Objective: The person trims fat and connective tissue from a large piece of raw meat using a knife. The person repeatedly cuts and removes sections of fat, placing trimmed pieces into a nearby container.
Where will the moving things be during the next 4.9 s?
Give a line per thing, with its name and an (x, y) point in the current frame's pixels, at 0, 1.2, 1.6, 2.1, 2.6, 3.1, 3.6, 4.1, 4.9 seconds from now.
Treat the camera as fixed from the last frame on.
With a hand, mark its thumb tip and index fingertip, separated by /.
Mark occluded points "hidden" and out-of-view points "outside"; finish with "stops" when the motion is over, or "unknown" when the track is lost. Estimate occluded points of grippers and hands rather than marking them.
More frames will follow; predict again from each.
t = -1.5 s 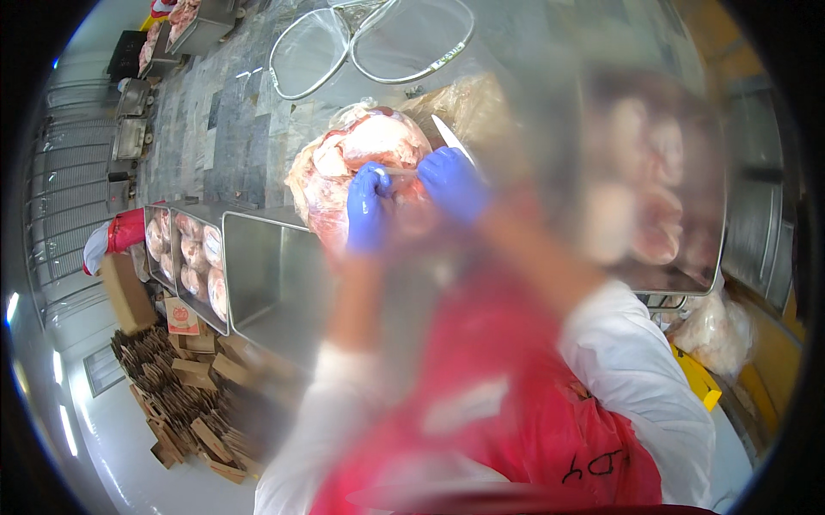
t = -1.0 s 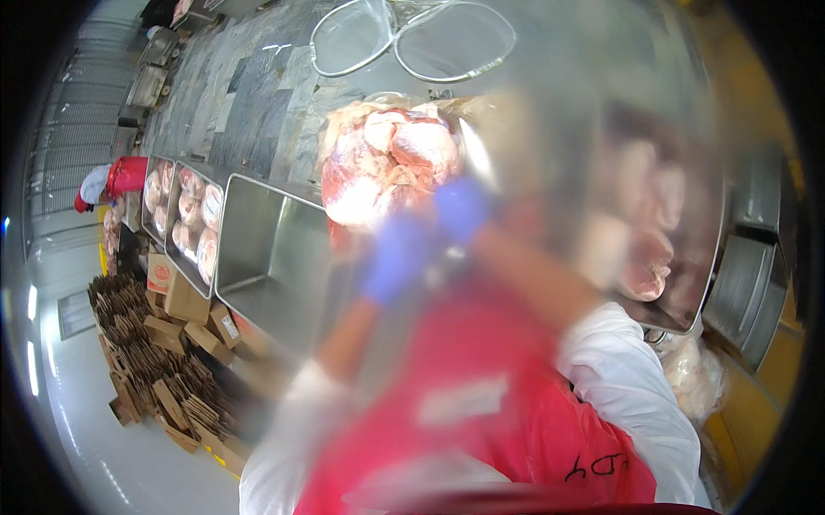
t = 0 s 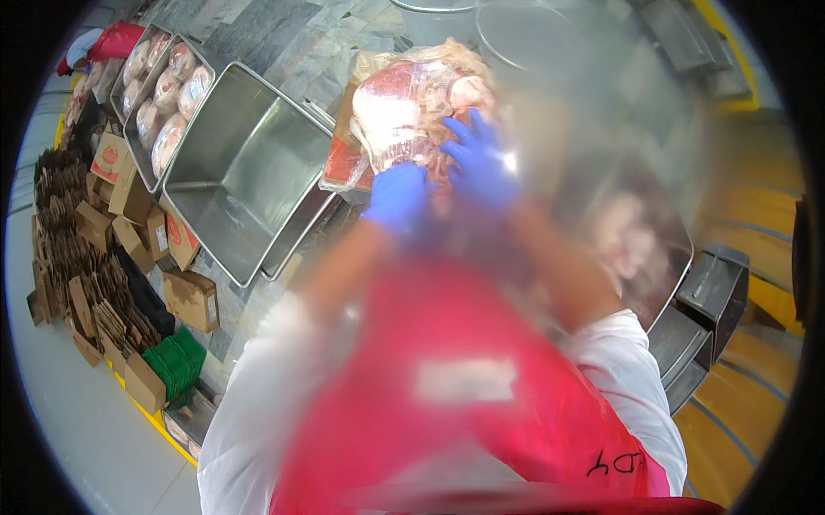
left hand: (434, 189)/(418, 189) (430, 185)/(437, 174) (453, 166)/(455, 169) (420, 134)/(423, 139) (367, 120)/(363, 104) (444, 175)/(438, 159) (448, 163)/(437, 168) (432, 161)/(417, 143) (446, 158)/(439, 163)
right hand: (456, 167)/(445, 148) (454, 171)/(438, 136) (457, 169)/(441, 136) (458, 167)/(440, 135) (462, 176)/(443, 132) (453, 158)/(442, 127) (455, 168)/(448, 124) (461, 180)/(462, 134) (464, 165)/(474, 108)

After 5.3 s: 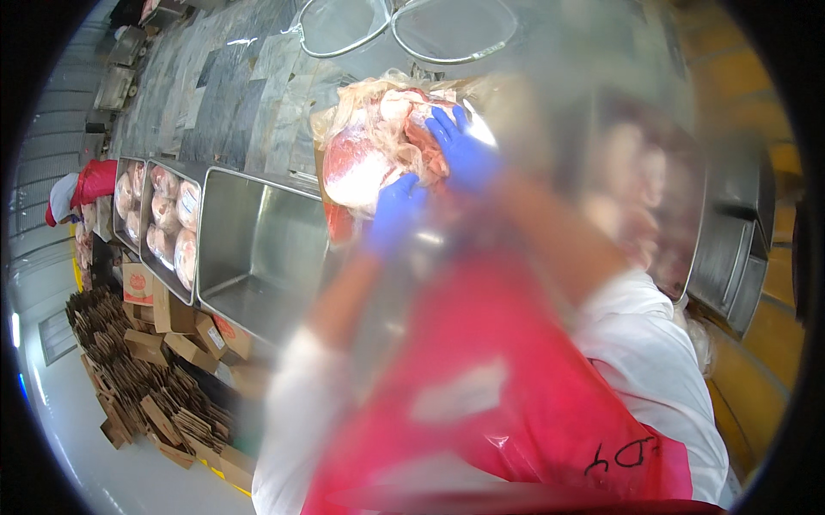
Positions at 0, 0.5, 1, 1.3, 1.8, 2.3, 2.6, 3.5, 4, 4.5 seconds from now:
long butcher knife: (489, 144) (489, 144) (489, 144) (489, 144) (489, 144) (489, 144) hidden hidden hidden (488, 209)
left hand: (420, 189)/(419, 192) (415, 173)/(420, 175) (394, 173)/(399, 175) (370, 170)/(374, 166) (400, 180)/(398, 169) (396, 166)/(401, 162) (334, 188)/(340, 184) (390, 161)/(383, 137) (392, 147)/(389, 140) (393, 140)/(389, 135)
right hand: (447, 174)/(428, 121) (442, 174)/(425, 123) (448, 170)/(428, 120) (443, 170)/(424, 121) (427, 166)/(424, 122) (434, 165)/(431, 120) (445, 149)/(437, 111) (502, 198)/(515, 187) (529, 267)/(531, 237) (512, 232)/(501, 208)

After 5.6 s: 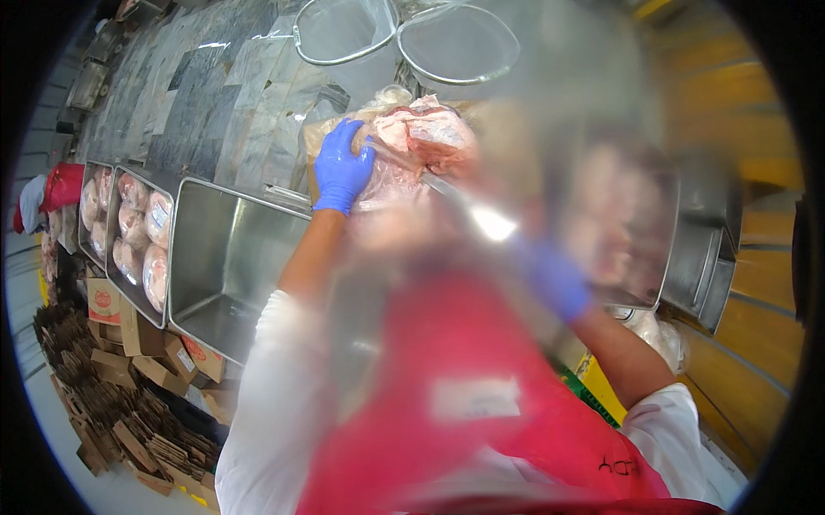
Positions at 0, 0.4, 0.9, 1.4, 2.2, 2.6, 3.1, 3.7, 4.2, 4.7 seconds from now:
long butcher knife: (487, 219) (477, 218) (487, 215) (469, 207) (454, 202) (454, 205) (455, 195) (474, 220) (470, 210) (444, 193)
left hand: (368, 141)/(355, 122) (359, 128)/(352, 111) (365, 142)/(352, 126) (358, 157)/(351, 139) (348, 148)/(339, 136) (340, 146)/(339, 129) (325, 150)/(327, 138) (390, 164)/(386, 143) (362, 164)/(352, 148) (382, 159)/(341, 142)
right hand: (515, 260)/(508, 232) (505, 261)/(502, 234) (513, 249)/(509, 222) (487, 254)/(491, 225) (464, 253)/(474, 220) (485, 260)/(491, 224) (472, 239)/(476, 207) (505, 261)/(504, 228) (503, 245)/(498, 212) (466, 231)/(466, 201)

